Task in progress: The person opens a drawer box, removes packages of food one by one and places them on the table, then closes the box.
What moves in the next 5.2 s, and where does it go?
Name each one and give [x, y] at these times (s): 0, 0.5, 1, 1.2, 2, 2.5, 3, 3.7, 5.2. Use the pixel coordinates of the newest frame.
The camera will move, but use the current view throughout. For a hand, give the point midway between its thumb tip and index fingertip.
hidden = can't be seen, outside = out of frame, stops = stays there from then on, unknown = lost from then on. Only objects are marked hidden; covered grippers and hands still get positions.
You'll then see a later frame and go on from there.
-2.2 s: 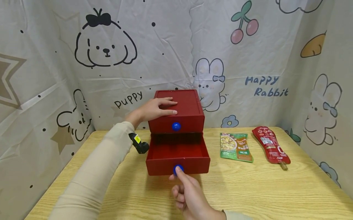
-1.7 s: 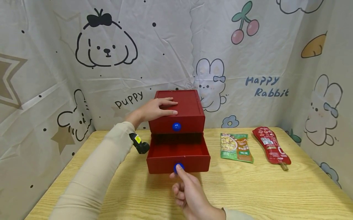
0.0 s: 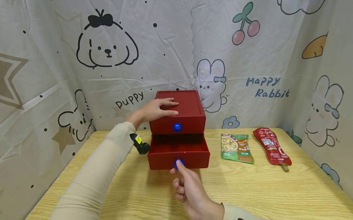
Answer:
red drawer with blue knob: [179, 155] [179, 154] [179, 152] [179, 152] [179, 149] [179, 147] [178, 146] [178, 145] [177, 142]
right hand: [174, 164] [174, 163] [174, 162] [174, 161] [174, 157] [174, 154] [174, 153] [174, 151] [173, 147]

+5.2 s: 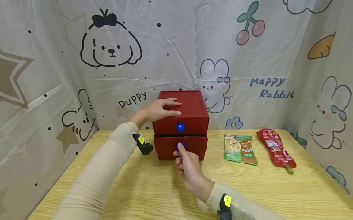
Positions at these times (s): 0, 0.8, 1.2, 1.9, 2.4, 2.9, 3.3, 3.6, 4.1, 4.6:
right hand: [176, 148] [175, 143] [176, 143] [177, 143] [177, 149] [179, 150] [181, 155] [180, 155] [176, 154] [176, 155]

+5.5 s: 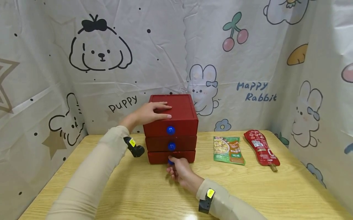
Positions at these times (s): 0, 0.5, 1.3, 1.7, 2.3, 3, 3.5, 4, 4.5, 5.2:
red drawer with blue knob: [172, 157] [171, 158] [172, 160] [172, 162] [172, 163] [172, 163] [172, 165] [172, 165] [172, 167] [172, 169]
right hand: [168, 159] [168, 160] [168, 164] [168, 167] [169, 167] [169, 168] [169, 171] [169, 172] [168, 175] [169, 177]

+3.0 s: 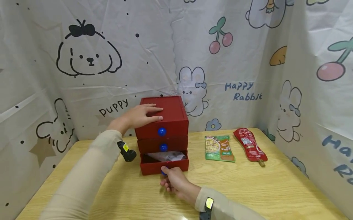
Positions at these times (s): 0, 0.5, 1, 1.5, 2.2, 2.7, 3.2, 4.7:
red drawer with blue knob: [164, 164] [165, 165] [164, 166] [164, 167] [164, 169] [165, 170] [165, 173] [166, 178]
right hand: [161, 169] [162, 172] [162, 173] [161, 175] [161, 178] [162, 180] [162, 185] [164, 196]

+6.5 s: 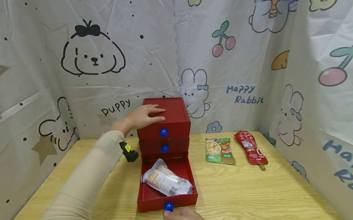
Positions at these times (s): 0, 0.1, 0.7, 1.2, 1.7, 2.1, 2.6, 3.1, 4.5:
white and orange food packet: [167, 179] [167, 179] [167, 179] [165, 175] [164, 175] [163, 175] [164, 174] [167, 173] [169, 171]

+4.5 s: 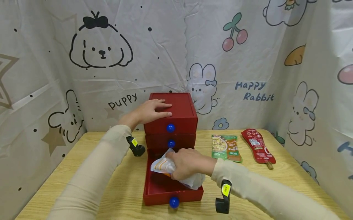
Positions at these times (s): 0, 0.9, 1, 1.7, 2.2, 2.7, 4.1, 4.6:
white and orange food packet: [179, 169] [190, 171] [193, 171] [214, 170] [228, 170] [238, 172] [246, 185] [244, 186]
right hand: [169, 165] [179, 167] [181, 167] [202, 163] [216, 162] [225, 162] [233, 174] [233, 174]

